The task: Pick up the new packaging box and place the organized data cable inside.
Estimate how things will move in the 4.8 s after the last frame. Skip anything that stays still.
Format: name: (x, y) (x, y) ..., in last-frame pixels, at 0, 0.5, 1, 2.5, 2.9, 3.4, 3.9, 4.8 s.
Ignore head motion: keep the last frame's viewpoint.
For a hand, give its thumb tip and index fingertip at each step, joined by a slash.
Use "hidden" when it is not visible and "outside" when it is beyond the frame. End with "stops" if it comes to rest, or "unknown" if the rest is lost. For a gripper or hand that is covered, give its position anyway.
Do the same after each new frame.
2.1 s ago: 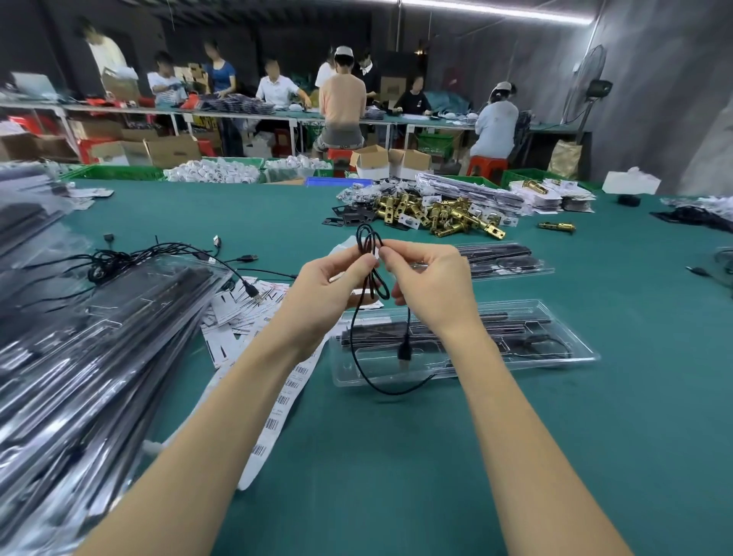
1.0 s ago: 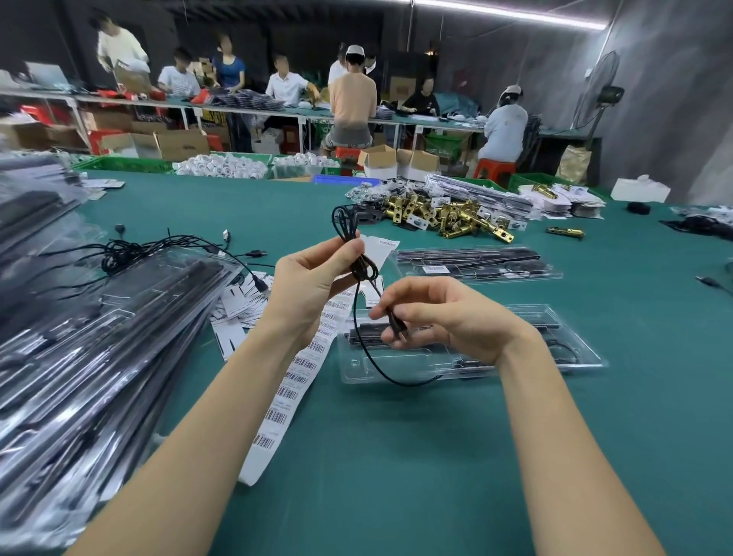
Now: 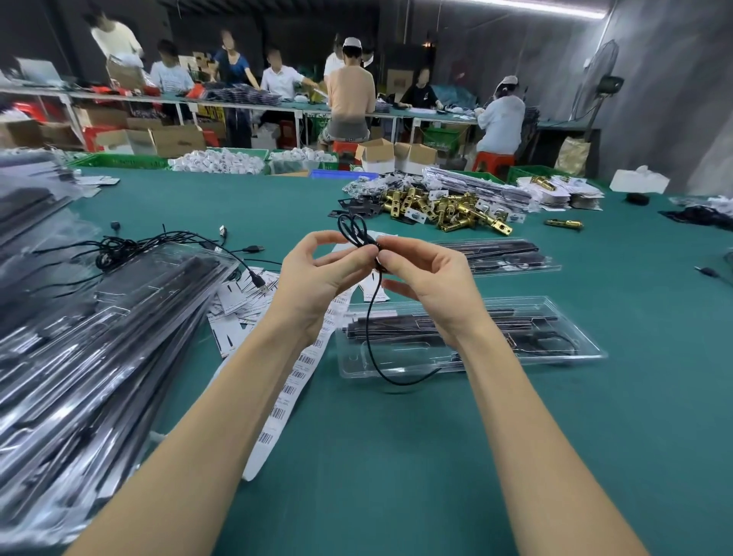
black USB data cable: (366, 246) (366, 252) (367, 255) (373, 268) (380, 278) (378, 324) (380, 293) (403, 302)
left hand: (373, 251)/(355, 237) (381, 260)/(365, 249) (376, 263)/(375, 247) (370, 274)/(368, 264) (374, 277)/(385, 272) (382, 329)/(384, 320) (389, 297)/(386, 288) (389, 297)/(404, 302)
right hand: (383, 258)/(378, 243) (383, 267)/(380, 250) (383, 263)/(380, 245) (370, 277)/(366, 293) (375, 298)/(377, 311) (383, 313)/(382, 303) (393, 301)/(394, 289) (393, 317)/(392, 293)

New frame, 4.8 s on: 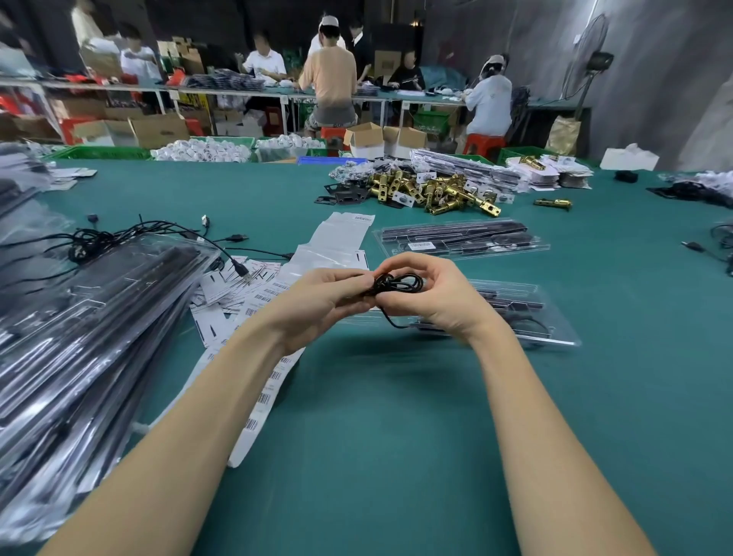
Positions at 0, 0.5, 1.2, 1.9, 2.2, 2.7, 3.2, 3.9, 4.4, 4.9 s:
black USB data cable: (387, 285) (377, 291) (383, 308) (390, 321) (392, 325) (404, 323) (385, 328) (385, 324) (382, 328) (400, 327)
clear plastic packaging tray with black rods: (449, 312) (449, 312) (449, 312) (449, 312) (447, 319) (461, 319) (461, 315) stops
left hand: (372, 280)/(389, 285) (369, 277)/(368, 283) (376, 308)/(375, 302) (327, 340)/(328, 317) (310, 335)/(322, 334) (334, 306)/(334, 306) (342, 302)/(319, 306) (393, 334)/(389, 308) (381, 326)/(388, 318) (372, 312)/(373, 317)
right hand: (377, 300)/(376, 276) (377, 315)/(366, 276) (384, 306)/(382, 303) (393, 333)/(389, 318) (395, 336)/(389, 321) (408, 334)/(404, 310) (403, 342)/(402, 317) (405, 335)/(403, 312) (412, 338)/(407, 329) (384, 369)/(399, 331)

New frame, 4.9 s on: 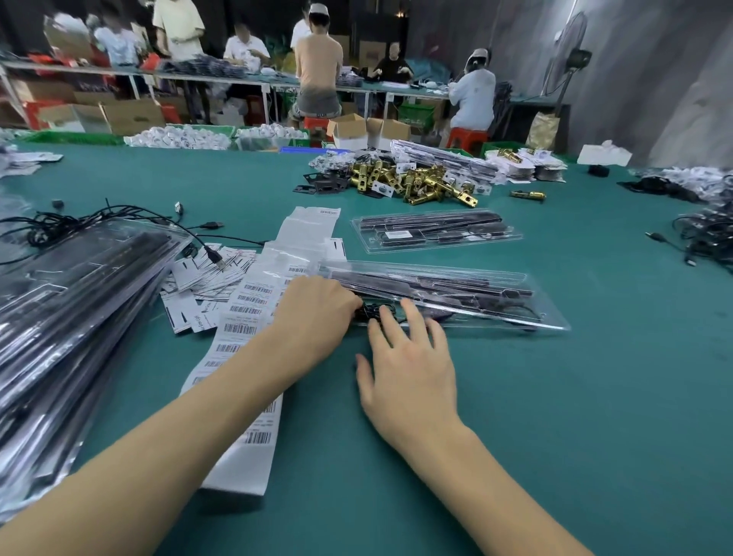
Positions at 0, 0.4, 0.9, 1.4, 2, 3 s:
left hand: (346, 297)/(347, 303) (340, 298)/(344, 303) (348, 323)/(364, 276) (346, 332)/(381, 284) (380, 326)/(375, 286) (383, 326)/(374, 293)
right hand: (356, 352)/(372, 316) (344, 357)/(370, 304) (340, 353)/(366, 297) (339, 358)/(370, 296) (380, 347)/(412, 300) (387, 340)/(424, 302)

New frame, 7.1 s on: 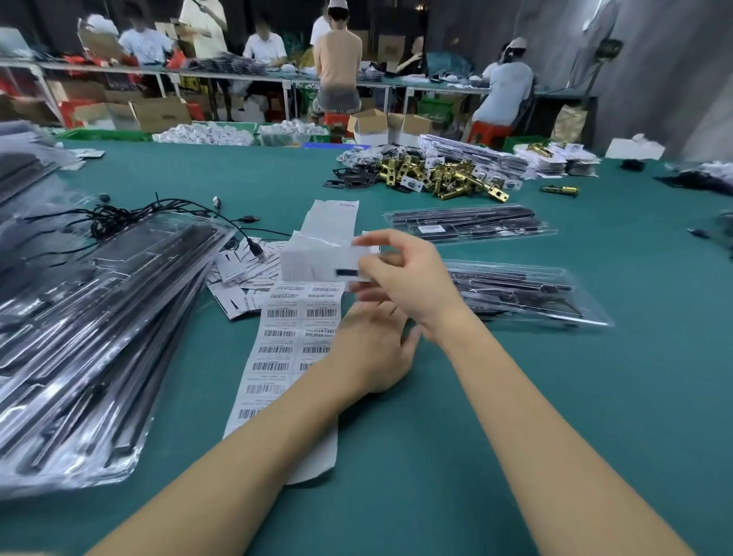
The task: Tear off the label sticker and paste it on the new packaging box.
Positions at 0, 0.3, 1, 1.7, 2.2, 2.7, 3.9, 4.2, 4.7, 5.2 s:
white product label card: (338, 264) (396, 322) (411, 329) (410, 295) (397, 290) (400, 295) (405, 289) (406, 286) (405, 287) (404, 294)
right hand: (367, 263)/(355, 245) (430, 312)/(426, 307) (421, 351)/(418, 325) (442, 306)/(427, 292) (426, 295)/(420, 295) (424, 320)/(413, 298) (410, 325)/(409, 288) (408, 328)/(403, 288) (408, 328)/(400, 290) (394, 331)/(392, 295)

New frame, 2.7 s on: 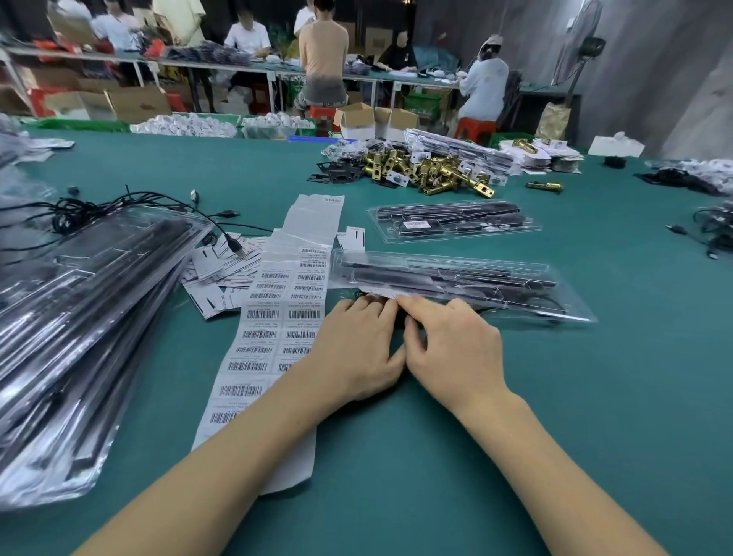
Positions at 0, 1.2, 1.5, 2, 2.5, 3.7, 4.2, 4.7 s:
left hand: (407, 332)/(393, 310) (399, 332)/(404, 303) (391, 339)/(398, 296) (387, 338)/(393, 291) (353, 277)/(346, 272) (355, 314)/(345, 290) (359, 311)/(346, 297) (358, 306)/(350, 294)
right hand: (408, 318)/(397, 296) (394, 323)/(393, 286) (391, 327)/(387, 285) (392, 327)/(384, 287) (377, 330)/(376, 292) (378, 327)/(387, 288) stops

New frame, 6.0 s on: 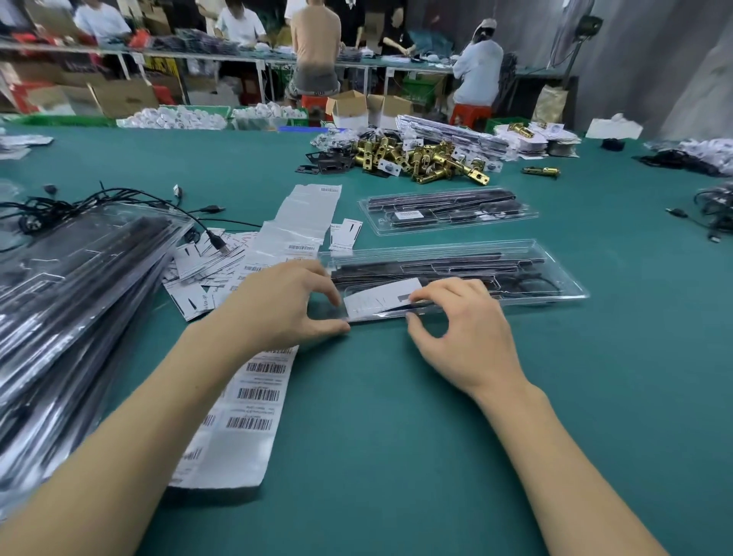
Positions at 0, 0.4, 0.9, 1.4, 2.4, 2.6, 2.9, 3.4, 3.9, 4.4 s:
black USB data cable: hidden hidden hidden (363, 281) (370, 264) (374, 268) (374, 272) (365, 269) (358, 268) hidden
clear plastic packaging tray with black rods: (447, 280) (448, 279) (447, 280) (433, 259) (461, 234) (462, 238) (463, 245) (454, 243) (459, 244) (426, 262)
white product label card: (383, 298) (381, 301) (386, 298) (382, 294) (374, 283) (378, 286) (381, 288) (372, 287) (363, 285) (342, 266)
left hand: (354, 324)/(341, 307) (352, 328)/(343, 307) (341, 288)/(321, 284) (337, 299)/(330, 274) (321, 286)/(323, 263) (327, 289)/(328, 269) (331, 293)/(329, 273) (323, 290)/(323, 267) (320, 290)/(322, 274) (297, 272)/(299, 268)
right hand: (412, 315)/(414, 299) (400, 321)/(407, 285) (405, 319)/(419, 288) (452, 280)/(446, 307) (451, 266)/(455, 264) (454, 266)/(461, 262) (454, 269)/(464, 269) (447, 266)/(454, 263) (438, 271)/(446, 271) (463, 256)/(445, 270)

